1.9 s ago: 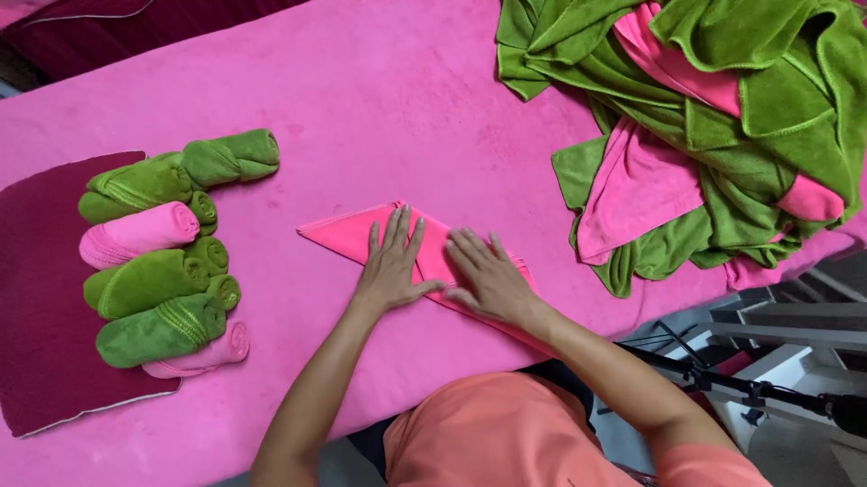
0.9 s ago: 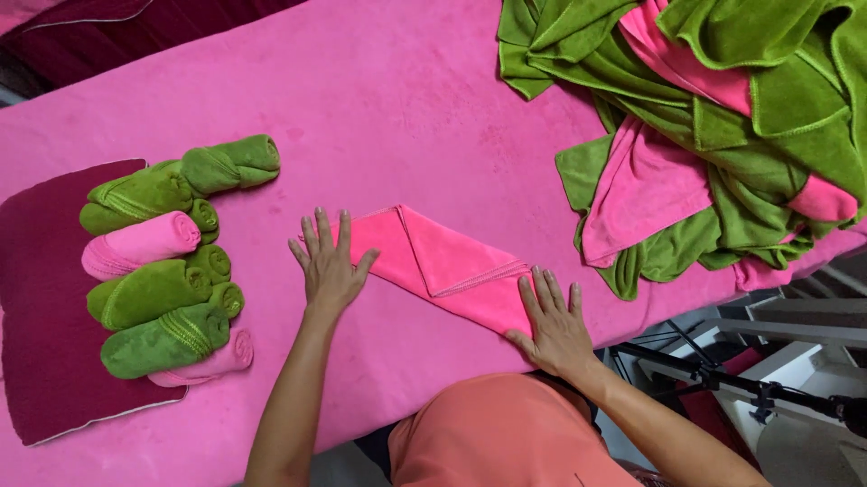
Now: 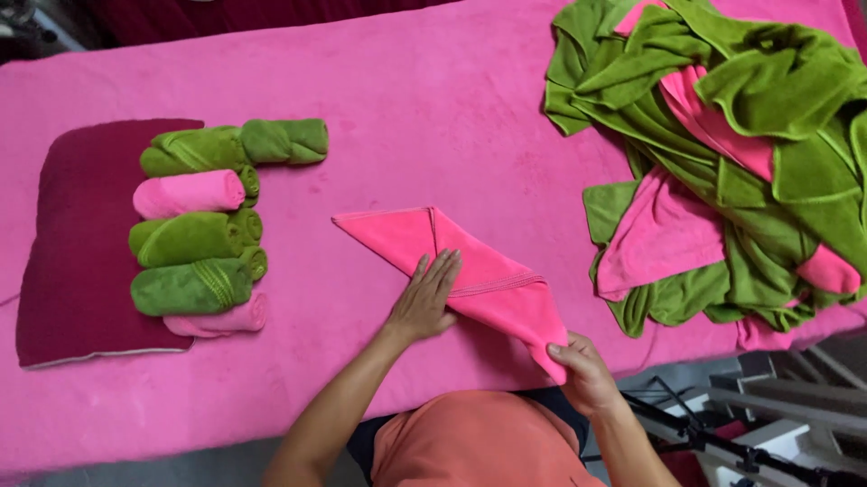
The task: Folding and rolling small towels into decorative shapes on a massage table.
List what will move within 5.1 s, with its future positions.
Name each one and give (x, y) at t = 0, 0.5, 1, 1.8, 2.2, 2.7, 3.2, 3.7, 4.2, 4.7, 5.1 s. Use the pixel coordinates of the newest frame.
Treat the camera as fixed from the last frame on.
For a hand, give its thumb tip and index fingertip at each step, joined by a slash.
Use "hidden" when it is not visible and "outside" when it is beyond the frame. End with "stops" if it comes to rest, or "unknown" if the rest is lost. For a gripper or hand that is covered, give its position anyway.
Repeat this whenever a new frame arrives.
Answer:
bright pink small towel: (458, 277) (499, 285) (461, 245) (457, 246) (460, 250) (459, 239) (462, 237) (462, 236) (459, 230) (460, 215) (460, 214)
left hand: (450, 313)/(460, 262) (487, 286)/(481, 279) (453, 230)/(447, 225) (454, 229)/(447, 219) (451, 328)/(445, 321) (444, 349)/(447, 355) (449, 358)/(448, 364) (425, 344)/(440, 331) (441, 306)/(454, 298) (445, 277)/(442, 255) (449, 287)/(442, 255)
right hand: (549, 350)/(545, 353) (554, 151)/(561, 150) (427, 174)/(430, 155) (420, 207)/(419, 183) (418, 216)/(423, 178) (436, 281)/(419, 231) (450, 355)/(432, 312) (491, 331)/(482, 322) (493, 317)/(489, 295) (481, 288)/(489, 290) (479, 279)/(493, 293)

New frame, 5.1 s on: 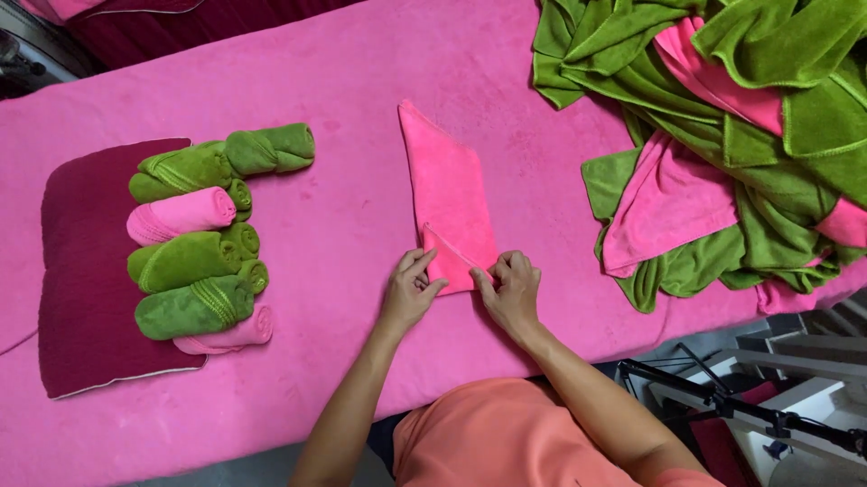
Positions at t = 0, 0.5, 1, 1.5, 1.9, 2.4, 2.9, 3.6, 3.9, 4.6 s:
bright pink small towel: (448, 207) (448, 208) (446, 206) (445, 202) (448, 204) (449, 207) (458, 241) (457, 233) (456, 226) (453, 227)
left hand: (446, 283)/(435, 251) (445, 283)/(433, 250) (440, 284)/(442, 245) (448, 301)/(445, 241) (445, 281)/(446, 242) (442, 300)/(446, 264) (467, 336)/(473, 305) (464, 316)/(456, 282) (452, 292)/(450, 278) (457, 308)/(447, 280)
right hand: (474, 271)/(491, 284) (473, 270)/(494, 285) (471, 273)/(492, 280) (436, 309)/(439, 261) (472, 317)/(477, 269) (475, 286)/(466, 276) (503, 318)/(495, 312) (467, 312)/(464, 302) (461, 293)/(459, 283) (463, 294)/(459, 286)

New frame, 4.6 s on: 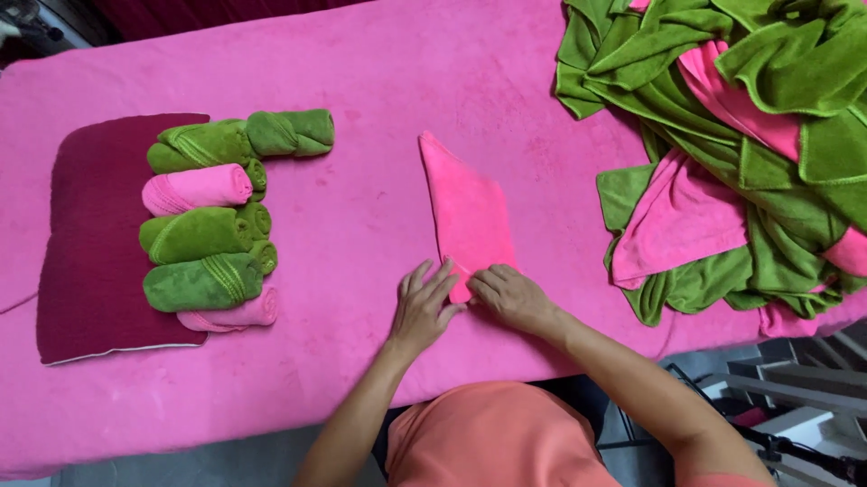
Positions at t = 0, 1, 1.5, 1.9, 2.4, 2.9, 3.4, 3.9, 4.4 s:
bright pink small towel: (469, 225) (470, 229) (464, 234) (466, 235) (470, 248) (470, 239) (479, 253) (475, 269) (455, 320)
left hand: (466, 306)/(458, 276) (465, 283)/(459, 265) (453, 272)/(456, 267) (460, 273)/(453, 252) (463, 287)/(447, 253) (468, 254)/(450, 247) (474, 255)/(454, 258) (483, 263)/(469, 251) (474, 310)/(473, 285)
right hand: (473, 292)/(470, 283) (464, 292)/(471, 265) (458, 273)/(473, 263) (461, 294)/(473, 263) (471, 287)/(477, 259) (475, 294)/(473, 252) (477, 283)/(493, 262) (473, 299)/(488, 263) (474, 308)/(476, 271)

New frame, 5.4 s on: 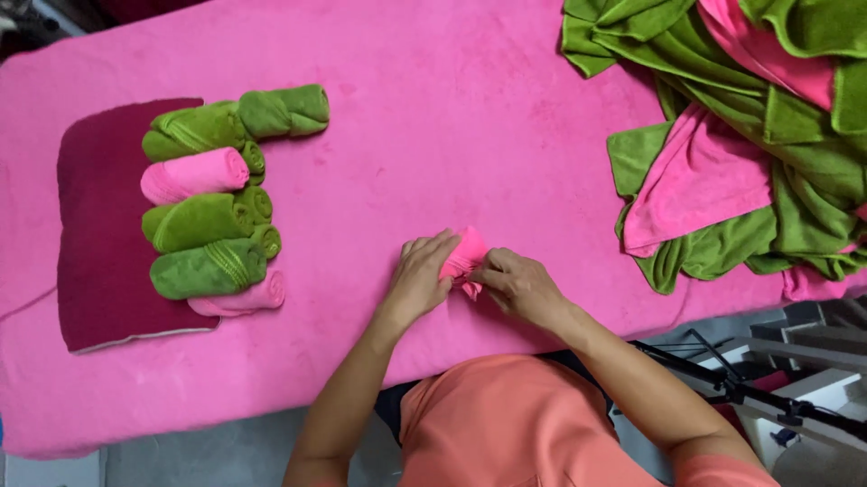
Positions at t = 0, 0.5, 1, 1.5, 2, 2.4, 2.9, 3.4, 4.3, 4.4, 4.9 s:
bright pink small towel: (463, 261) (463, 256) (460, 250) (454, 252) (458, 254) (461, 256) (458, 260) (461, 255) (461, 249) (460, 247) (440, 246)
left hand: (448, 282)/(459, 240) (452, 285)/(455, 271) (470, 280)/(459, 275) (465, 276)/(460, 277) (470, 275)/(462, 272) (470, 284)/(456, 269) (465, 290)/(456, 270) (469, 286)/(456, 271) (471, 272)/(451, 270) (469, 270)/(449, 269) (464, 283)/(437, 220)
right hand: (488, 281)/(473, 278) (485, 270)/(470, 267) (469, 260)/(467, 258) (471, 281)/(467, 263) (463, 276)/(471, 266) (466, 284)/(474, 266) (468, 279)/(475, 268) (466, 280)/(471, 266) (461, 277)/(467, 265) (467, 278)/(469, 263) (433, 213)/(448, 234)

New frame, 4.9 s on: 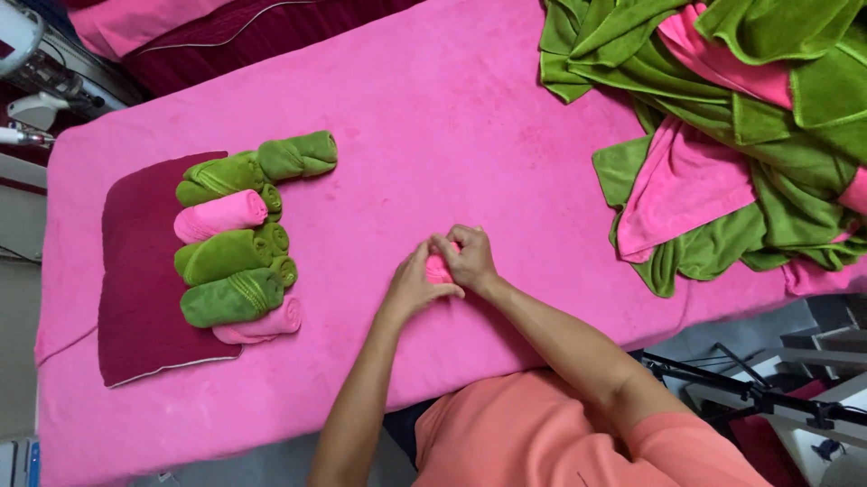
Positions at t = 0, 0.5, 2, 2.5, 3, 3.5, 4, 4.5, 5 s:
bright pink small towel: (440, 265) (462, 270) (465, 268) (469, 264) (465, 262) (465, 259) (408, 254) (307, 193) (303, 194)
left hand: (465, 299)/(437, 242) (476, 298)/(418, 258) (477, 293)/(473, 265) (486, 310)/(448, 258) (477, 310)/(440, 247) (452, 297)/(428, 241) (420, 257)/(405, 255) (309, 182)/(308, 197) (304, 191)/(311, 214)
right hand: (432, 235)/(447, 254) (480, 291)/(464, 251) (468, 245)/(458, 225) (482, 230)/(479, 229) (479, 234)/(469, 228) (489, 276)/(487, 238) (464, 293)/(470, 242) (472, 282)/(475, 266) (573, 224)/(567, 223)

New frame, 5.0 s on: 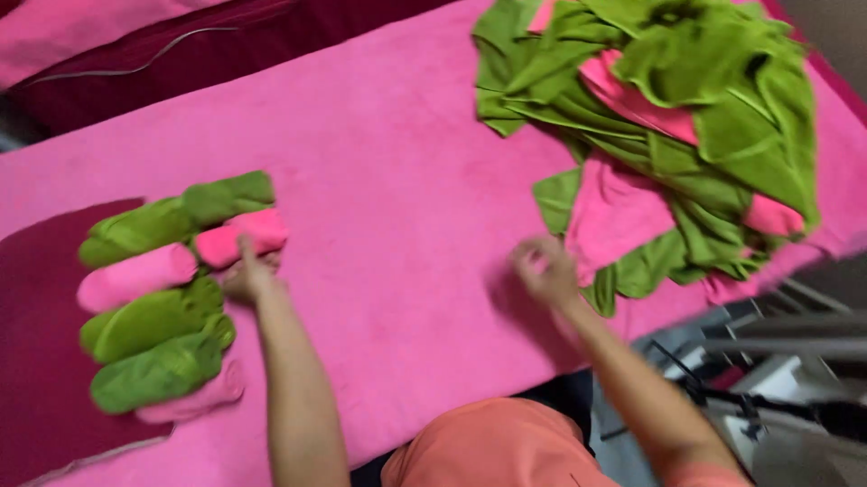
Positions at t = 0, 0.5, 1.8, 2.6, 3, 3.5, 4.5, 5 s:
green small towel: (688, 61) (698, 41) (474, 302) (461, 291) (512, 395) (459, 201) (452, 323) (450, 320)
left hand: (240, 233)/(250, 256) (338, 301)/(338, 307) (447, 265)/(432, 257) (305, 331)/(294, 313) (269, 435)/(271, 420) (242, 315)/(210, 282) (371, 282)/(363, 270) (359, 254)/(355, 252)
right hand: (523, 253)/(518, 253) (725, 73)/(714, 74) (583, 250)/(552, 233) (573, 232)/(575, 210) (688, 292)/(706, 186) (648, 179)/(680, 87) (499, 237)/(501, 226) (472, 202)/(474, 191)

